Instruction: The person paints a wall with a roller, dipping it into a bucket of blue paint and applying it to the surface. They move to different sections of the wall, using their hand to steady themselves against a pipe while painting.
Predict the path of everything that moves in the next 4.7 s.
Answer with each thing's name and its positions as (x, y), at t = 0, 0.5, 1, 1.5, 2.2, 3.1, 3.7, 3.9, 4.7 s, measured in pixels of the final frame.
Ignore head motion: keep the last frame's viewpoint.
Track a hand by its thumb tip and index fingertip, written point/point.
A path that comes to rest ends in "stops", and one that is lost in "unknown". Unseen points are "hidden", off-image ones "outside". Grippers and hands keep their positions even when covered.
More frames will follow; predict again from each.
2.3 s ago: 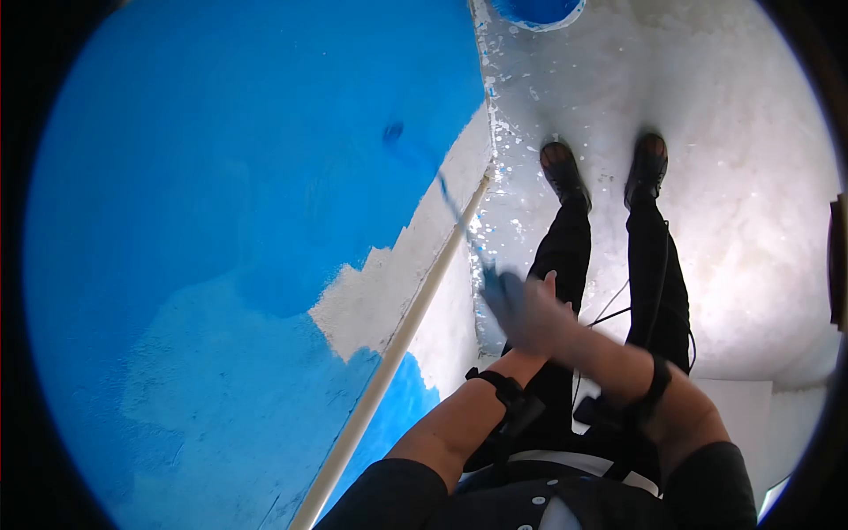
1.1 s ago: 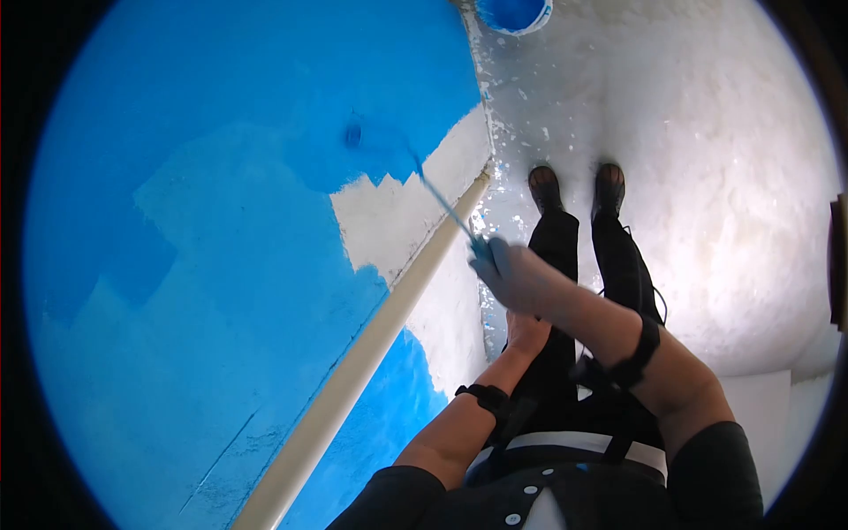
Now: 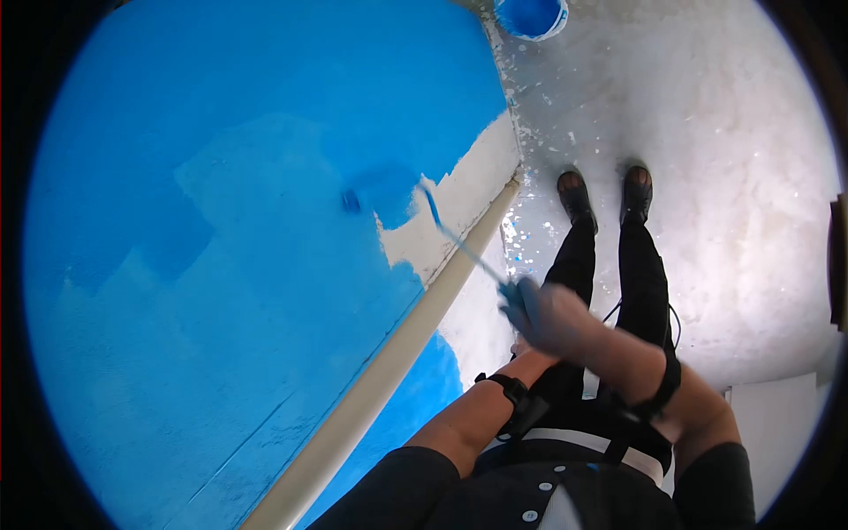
blue paint roller: (441, 228) (436, 234) (449, 281) (459, 293) (488, 182) (517, 173) (518, 174) (590, 197) hidden
right hand: (503, 296)/(523, 286) (502, 309)/(523, 298) (505, 349)/(527, 337) (506, 361)/(519, 356) (518, 247)/(533, 272) (532, 216)/(542, 233) (530, 197)/(543, 221) (610, 235)/(627, 260) unknown

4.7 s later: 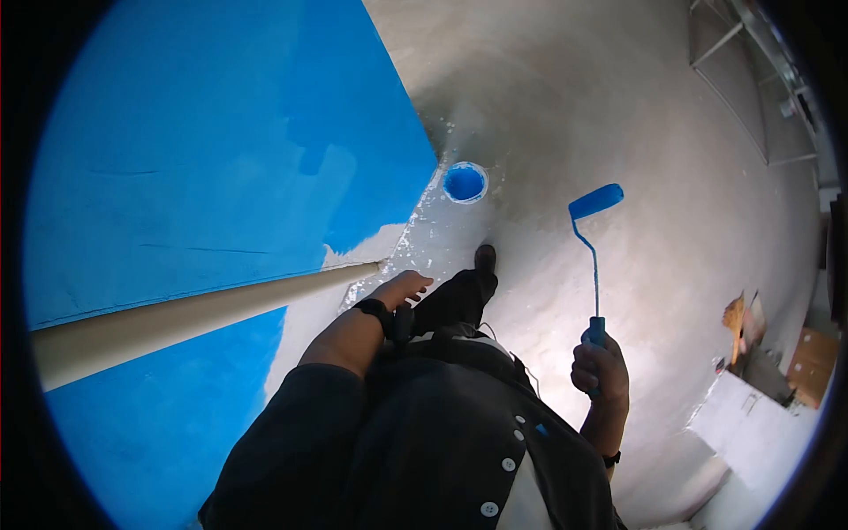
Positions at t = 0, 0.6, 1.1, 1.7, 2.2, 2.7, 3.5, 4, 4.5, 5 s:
blue paint roller: (595, 278) (645, 163) (626, 148) (614, 179) (605, 164) (612, 116) (608, 289) (517, 427) (395, 405) (334, 369)
white bucket of blue paint: (465, 183) (465, 183) (465, 183) (465, 183) (466, 188) (478, 243) (553, 395) (543, 419) (473, 434) (376, 437)
left hand: (432, 279)/(427, 285) (488, 227)/(482, 236) (507, 228)/(506, 237) (491, 194)/(478, 190) (473, 184)/(466, 188) (485, 241)/(487, 248) (546, 421)/(551, 415) (536, 441)/(542, 436) (463, 460)/(470, 455) (360, 458)/(365, 454)
right hand: (586, 343)/(592, 347) (670, 220)/(672, 221) (660, 182)/(662, 180) (639, 202)/(639, 202) (629, 184)/(631, 184) (653, 161)/(652, 155) (664, 290)/(665, 282) (575, 417)/(580, 409) (444, 405)/(447, 399) (375, 382)/(378, 375)

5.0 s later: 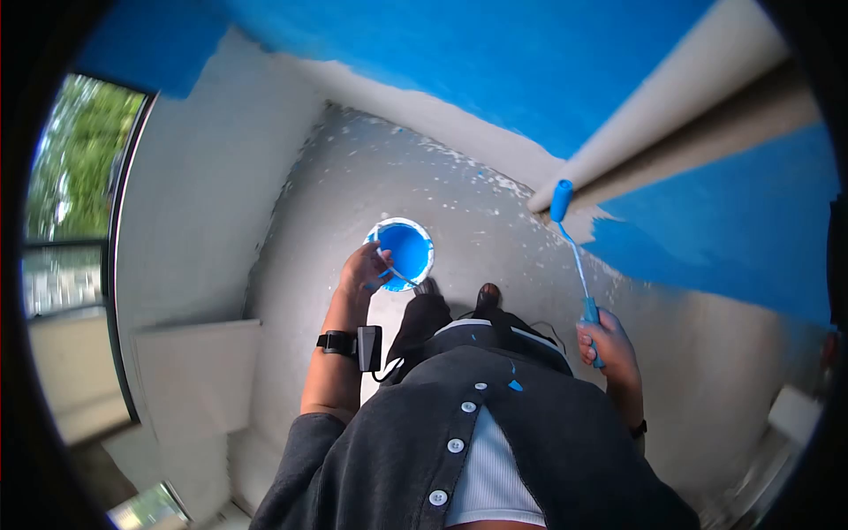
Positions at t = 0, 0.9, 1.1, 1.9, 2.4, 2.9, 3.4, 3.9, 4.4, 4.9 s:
blue paint roller: (580, 268) (542, 363) (553, 372) (455, 345) (434, 342) (446, 340) (472, 324) (507, 293) (501, 289) (503, 287)
white bucket of blue paint: (400, 254) (511, 213) (528, 226) (514, 290) (503, 296) (501, 287) stops
left hand: (375, 242)/(382, 248) (525, 192)/(519, 197) (544, 213)/(537, 216) (519, 292)/(516, 292) (510, 296)/(506, 295) (505, 283)/(502, 285) (470, 259)/(470, 254) (455, 220)/(477, 207) (468, 215)/(487, 207) (473, 223)/(490, 217)
right hand: (580, 325)/(587, 328) (497, 384)/(490, 387) (507, 391)/(500, 393) (434, 337)/(431, 335) (420, 334)/(418, 332) (428, 336)/(426, 334) (458, 320)/(452, 319) (502, 287)/(497, 284) (500, 284)/(499, 282) (498, 281)/(495, 276)

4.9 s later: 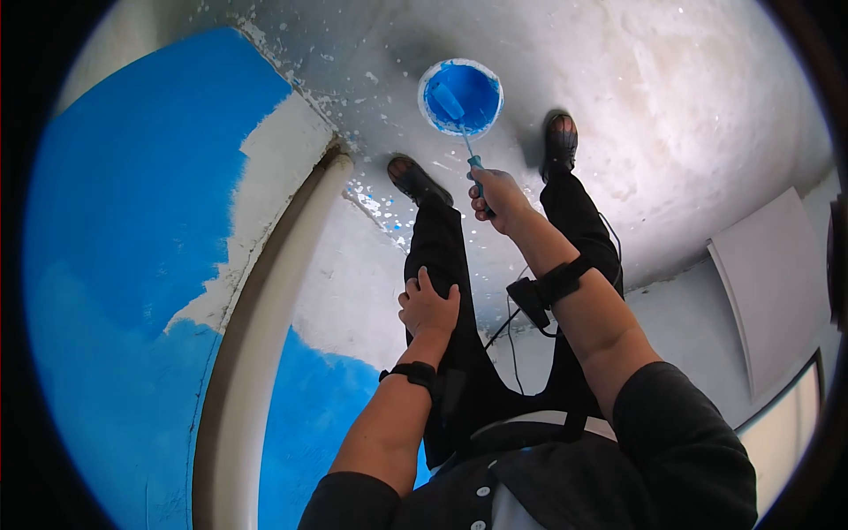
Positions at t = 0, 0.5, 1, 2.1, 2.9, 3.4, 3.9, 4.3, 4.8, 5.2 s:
blue paint roller: (469, 146) (469, 141) (432, 180) (260, 196) (278, 206) (282, 163) (292, 141) (300, 123) (305, 118) (306, 111)
left hand: (452, 290)/(420, 271) (446, 291)/(416, 272) (446, 295)/(416, 278) (436, 296)/(409, 277) (428, 294)/(400, 274) (423, 292)/(396, 271) (420, 292)/(391, 268) stops
right hand: (474, 170)/(473, 181) (474, 177)/(476, 181) (448, 225)/(449, 232) (303, 240)/(317, 244) (314, 204)/(335, 215) (309, 156)/(327, 160) (313, 134)/(331, 136) (316, 121)/(329, 124) (318, 113)/(331, 118) (317, 110)/(327, 114)

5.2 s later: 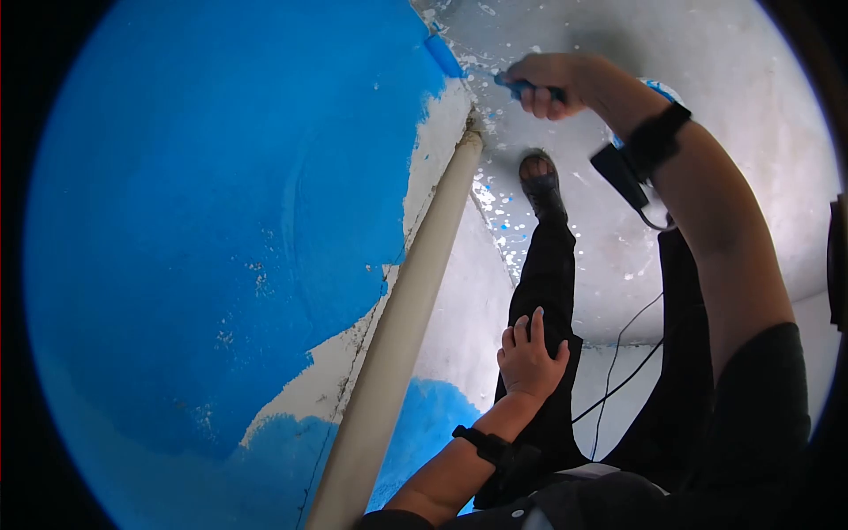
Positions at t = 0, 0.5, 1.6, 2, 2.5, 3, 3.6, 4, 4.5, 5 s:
blue paint roller: (486, 74) (483, 77) (487, 127) (474, 122) (463, 35) (465, 49) (472, 80) (505, 202) (520, 225) (524, 232)
left hand: (561, 345)/(539, 310) (563, 344)/(540, 310) (568, 344)/(546, 309) (571, 346)/(548, 312) (569, 346)/(547, 313) (567, 345)/(546, 311) (569, 346)/(547, 313) (575, 352)/(555, 322) stops
right hand: (502, 80)/(522, 93) (498, 87)/(518, 95) (533, 170)/(543, 196) (516, 165)/(536, 203) (477, 67)/(508, 84) (482, 71)/(513, 108) (491, 117)/(512, 138) (543, 247)/(561, 275) (550, 262)/(569, 285) (558, 260)/(568, 281)

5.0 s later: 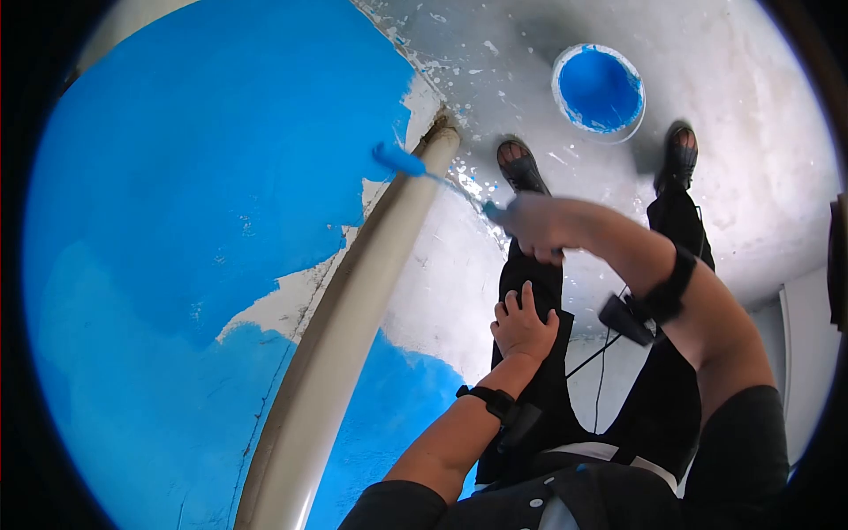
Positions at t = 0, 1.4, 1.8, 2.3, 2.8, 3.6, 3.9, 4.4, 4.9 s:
blue paint roller: (456, 189) (616, 141) (627, 158) (576, 176) (431, 184) (449, 171) (449, 164) (454, 122) (462, 114)
right hand: (491, 210)/(508, 231) (616, 157)/(615, 171) (631, 182)/(626, 197) (592, 229)/(586, 242) (452, 228)/(465, 250) (473, 185)/(489, 197) (472, 175)/(491, 190) (475, 134)/(491, 143) (479, 123)/(495, 129)

